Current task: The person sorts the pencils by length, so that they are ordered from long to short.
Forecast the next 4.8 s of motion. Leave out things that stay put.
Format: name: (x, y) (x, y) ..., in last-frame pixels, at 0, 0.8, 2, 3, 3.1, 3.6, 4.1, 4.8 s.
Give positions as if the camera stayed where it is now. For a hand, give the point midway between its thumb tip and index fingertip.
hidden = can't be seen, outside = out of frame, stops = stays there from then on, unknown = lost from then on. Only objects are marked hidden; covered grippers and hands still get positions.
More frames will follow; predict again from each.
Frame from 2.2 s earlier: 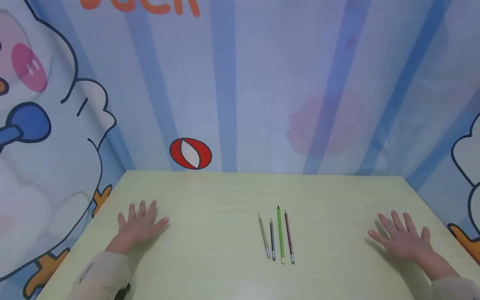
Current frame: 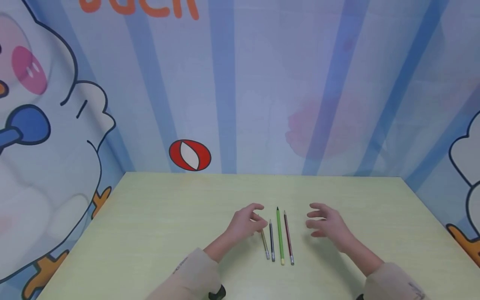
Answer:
green pencil: (280, 236) (280, 236) (282, 236) (283, 231) (283, 230) (281, 225) (277, 233) (237, 219)
red striped pencil: (288, 238) (288, 238) (294, 238) (298, 233) (298, 231) (292, 228) (283, 236) (281, 242)
left hand: (263, 209) (277, 219) (280, 224) (280, 217) (280, 216) (278, 213) (274, 221) (237, 207)
right hand: (303, 208) (287, 219) (286, 224) (291, 220) (291, 218) (287, 215) (279, 223) (276, 228)

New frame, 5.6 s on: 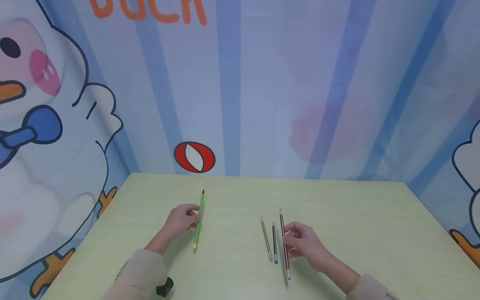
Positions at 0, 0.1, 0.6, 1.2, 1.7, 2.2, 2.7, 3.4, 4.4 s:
green pencil: (199, 219) (197, 220) (188, 226) stops
red striped pencil: (285, 243) (285, 243) (284, 244) (285, 245) (281, 245) (273, 241) (253, 230) (225, 220) (214, 230)
left hand: (203, 208) (201, 209) (193, 215) stops
right hand: (279, 229) (279, 229) (279, 230) (279, 230) (276, 229) (267, 227) (249, 217) (222, 207) (212, 219)

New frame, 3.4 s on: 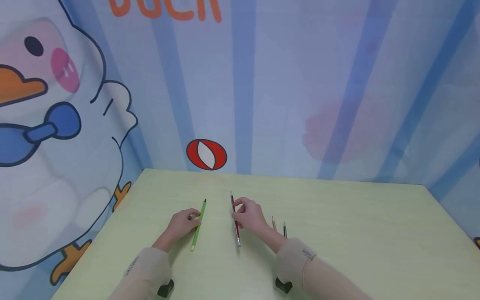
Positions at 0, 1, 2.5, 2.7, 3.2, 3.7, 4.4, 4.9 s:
red striped pencil: (235, 218) (224, 228) (211, 227) stops
right hand: (233, 205) (223, 217) (214, 213) (214, 214) (210, 217) (210, 218) unknown

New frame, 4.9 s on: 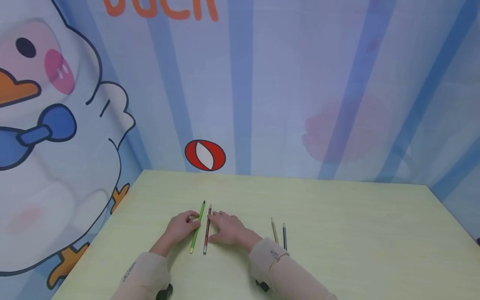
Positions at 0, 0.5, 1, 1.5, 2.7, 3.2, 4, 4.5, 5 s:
left hand: (202, 214) (199, 214) (200, 214) (198, 212) (262, 219) (271, 224) (276, 227) stops
right hand: (210, 220) (219, 219) (245, 212) (272, 212) (286, 220) (283, 224) stops

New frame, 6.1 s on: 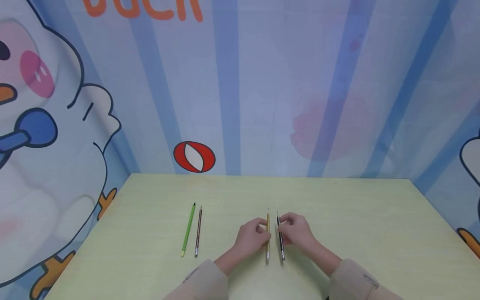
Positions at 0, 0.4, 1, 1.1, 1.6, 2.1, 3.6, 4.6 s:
yellow striped pencil: (268, 234) (270, 236) (268, 238) (264, 238) (237, 223) (215, 224) (211, 231) (208, 236)
dark blue pencil: (281, 236) (278, 237) (275, 241) (275, 242) (277, 243) (279, 243) (280, 244) (260, 235)
left hand: (266, 224) (269, 225) (267, 227) (264, 226) (238, 215) (219, 215) (215, 221) (213, 227)
right hand: (275, 219) (273, 221) (270, 223) (270, 224) (272, 225) (273, 225) (274, 226) (256, 219)

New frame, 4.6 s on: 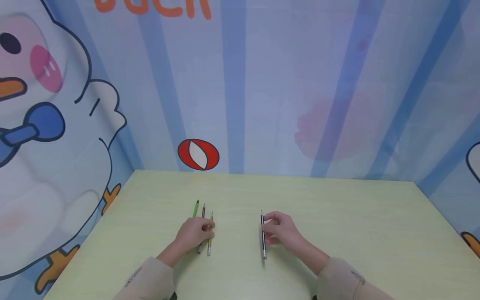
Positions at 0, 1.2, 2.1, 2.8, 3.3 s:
dark blue pencil: (263, 234) (221, 237) stops
right hand: (259, 218) (227, 217) (220, 224) stops

